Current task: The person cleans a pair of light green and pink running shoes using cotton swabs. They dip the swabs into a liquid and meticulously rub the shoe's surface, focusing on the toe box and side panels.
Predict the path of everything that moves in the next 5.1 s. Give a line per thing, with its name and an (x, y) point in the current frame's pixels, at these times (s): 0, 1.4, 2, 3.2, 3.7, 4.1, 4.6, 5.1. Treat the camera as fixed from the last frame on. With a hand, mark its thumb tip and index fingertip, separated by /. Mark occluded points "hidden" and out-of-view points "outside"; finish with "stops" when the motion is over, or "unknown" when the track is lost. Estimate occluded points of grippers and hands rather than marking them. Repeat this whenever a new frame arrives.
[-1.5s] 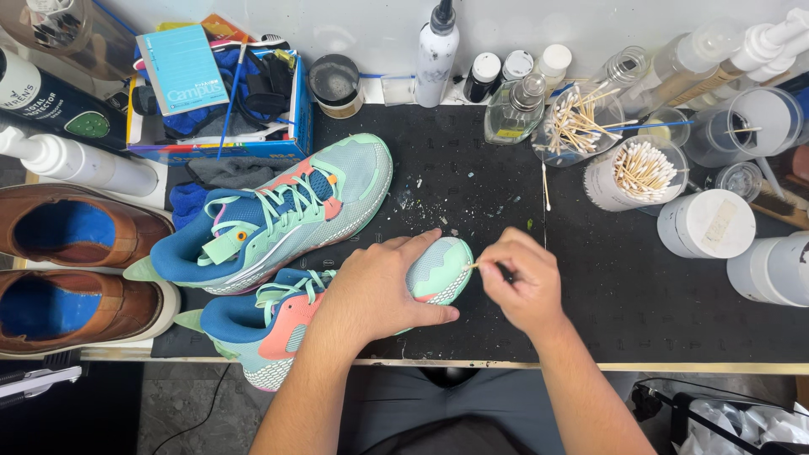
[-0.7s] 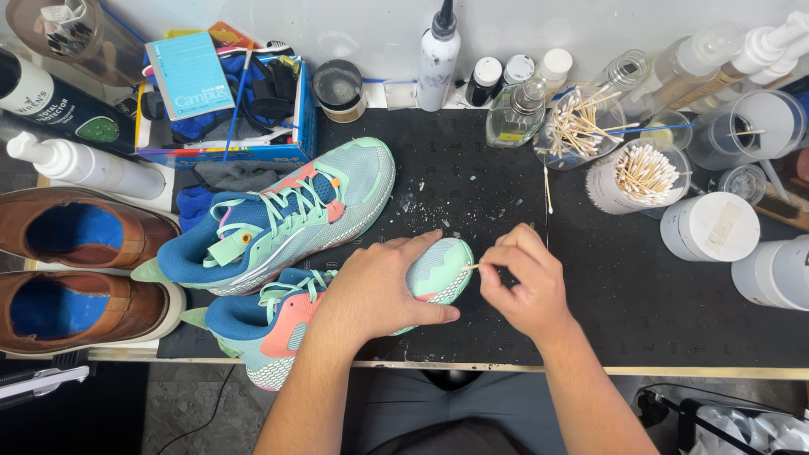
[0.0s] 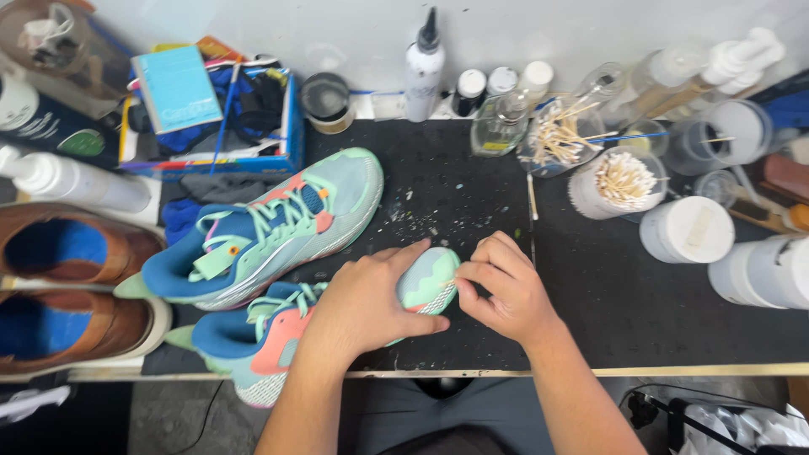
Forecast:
mint green and pink running shoe: (316, 326) (324, 335) (337, 335) (338, 331) (319, 327) (312, 325) stops
wooden cotton swab: (455, 279) (543, 137) (476, 269) (464, 264) (461, 265) (459, 264) (455, 275) (459, 272)
left hand: (441, 331)/(424, 241) (443, 330)/(405, 243) (443, 294)/(398, 231) (443, 301)/(401, 232) (430, 306)/(400, 229) (431, 313)/(400, 235) stops
right hand: (457, 278)/(461, 273) (537, 138)/(545, 138) (477, 274)/(476, 266) (465, 267)/(464, 263) (462, 268)/(461, 265) (460, 266)/(459, 265) (454, 275)/(455, 270) (455, 271)/(455, 264)

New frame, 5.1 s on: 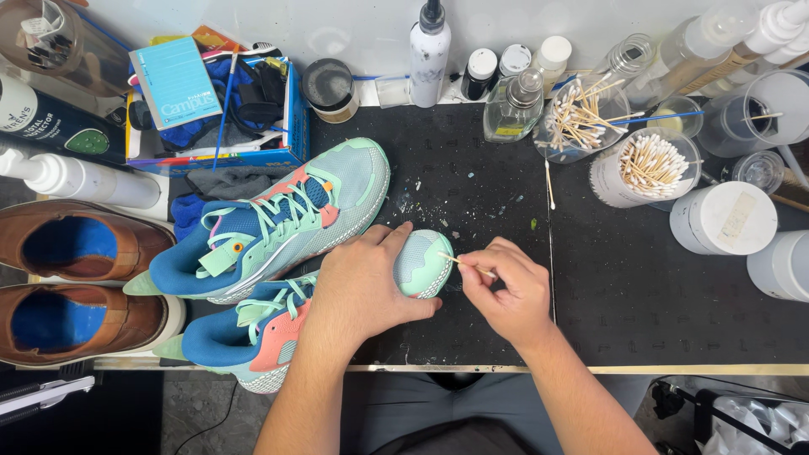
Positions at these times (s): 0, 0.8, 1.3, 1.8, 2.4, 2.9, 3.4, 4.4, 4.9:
mint green and pink running shoe: (311, 316) (313, 317) (312, 318) (311, 320) (312, 320) (312, 317) (314, 318) (343, 335) (355, 321)
wooden cotton swab: (468, 265) (492, 252) (476, 254) (462, 284) (458, 280) (456, 283) (461, 283) (518, 224) hidden
left hand: (432, 310)/(404, 226) (432, 308)/(406, 226) (429, 309)/(401, 225) (430, 309)/(401, 225) (429, 311)/(400, 226) (428, 311)/(401, 226) (431, 311)/(402, 227) (445, 306)/(412, 236) (484, 257)/(450, 231)
right hand: (464, 264)/(463, 257) (460, 267)/(479, 277) (477, 262)/(481, 274) (454, 285)/(454, 277) (452, 279)/(455, 274) (451, 283)/(454, 276) (454, 279)/(457, 274) (503, 228)/(504, 243) (665, 146)/(683, 141)

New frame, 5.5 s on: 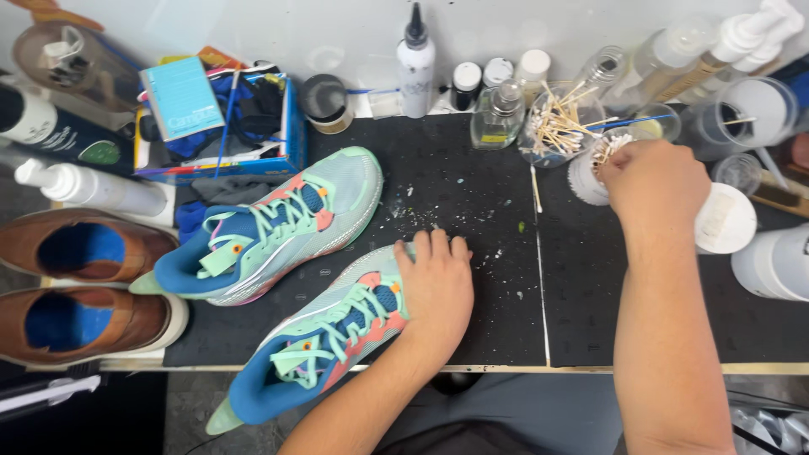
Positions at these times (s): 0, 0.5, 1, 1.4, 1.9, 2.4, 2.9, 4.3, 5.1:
mint green and pink running shoe: (344, 329) (347, 329) (338, 331) (338, 332) (318, 320) (320, 309) (333, 313) stops
wooden cotton swab: hidden (661, 140) (530, 98) (541, 97) (569, 123) (499, 233) (491, 251) (473, 269) (453, 267)
left hand: (467, 256)/(453, 249) (491, 209)/(470, 228) (416, 336)/(395, 253) (416, 328)/(401, 243) (406, 341)/(409, 242) (413, 332)/(415, 228) (418, 327)/(418, 235) (425, 262)/(411, 221) (424, 260)/(411, 221)
right hand: (605, 170)/(614, 167) (676, 159)/(681, 151) (530, 96)/(538, 103) (549, 99)/(561, 102) (585, 117)/(600, 125) (511, 231)/(512, 226) (496, 254)/(502, 240) (474, 268)/(474, 263) (455, 266)/(459, 264)

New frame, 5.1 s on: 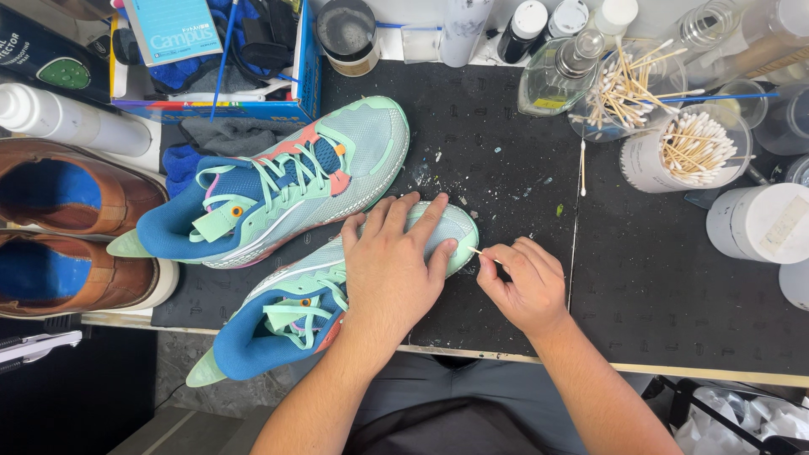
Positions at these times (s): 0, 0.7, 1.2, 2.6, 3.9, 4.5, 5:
wooden cotton swab: (482, 254) (480, 256) (480, 260) (475, 245) (466, 248) (472, 240) (472, 239)
left hand: (451, 244)/(440, 197) (452, 244)/(443, 196) (454, 245)/(445, 197) (451, 229)/(424, 189) (449, 228)/(424, 190) (440, 226)/(426, 187) (441, 226)/(427, 187)
right hand: (483, 252)/(490, 252) (481, 257)/(489, 255) (482, 259)/(489, 257) (478, 247)/(482, 241) stops

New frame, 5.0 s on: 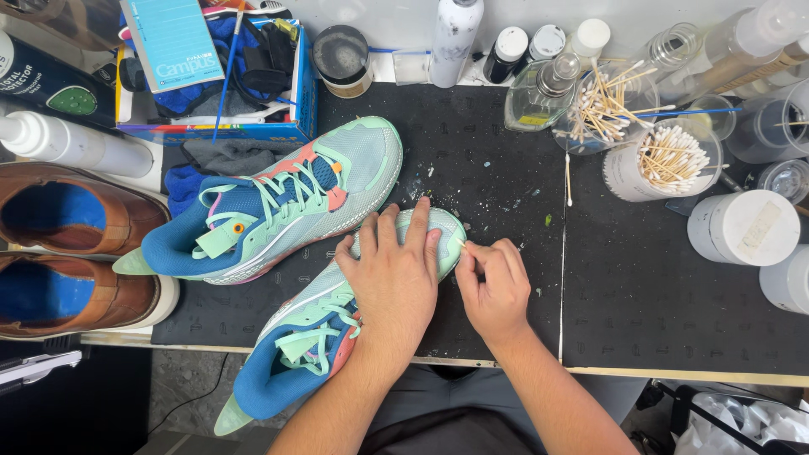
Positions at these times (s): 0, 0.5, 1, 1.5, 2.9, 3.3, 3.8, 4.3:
mint green and pink running shoe: (345, 308) (343, 309) (338, 308) (337, 301) (387, 289) (392, 285) (368, 275) (350, 276)
wooden cotton swab: (464, 246) (463, 244) (495, 248) (503, 252) (584, 155) (593, 77) (620, 122) (592, 95)
left hand: (434, 234)/(420, 198) (433, 235)/(420, 199) (443, 255)/(423, 207) (365, 318)/(368, 240) (447, 291)/(450, 233) (458, 275)/(454, 233) (454, 288)/(447, 214) (444, 288)/(431, 206)
right hand: (465, 253)/(469, 250) (465, 253)/(465, 247) (491, 246)/(488, 243) (513, 252)/(504, 260) (591, 169)/(586, 160) (590, 81)/(592, 74) (611, 116)/(608, 115) (594, 101)/(601, 95)

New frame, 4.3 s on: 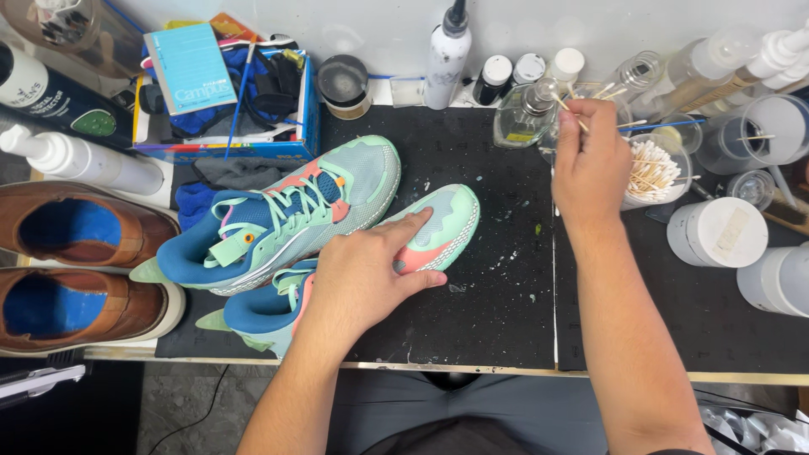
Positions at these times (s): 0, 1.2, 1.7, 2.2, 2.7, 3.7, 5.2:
wooden cotton swab: (570, 112) (466, 254) (462, 271) (463, 272) (466, 270) (465, 265) (463, 273)
right hand: (572, 118)/(578, 113) (458, 255)/(466, 249) (454, 267)/(463, 261) (456, 267)/(463, 261) (457, 266)/(465, 263) (454, 263)/(462, 261) (452, 269)/(460, 269)

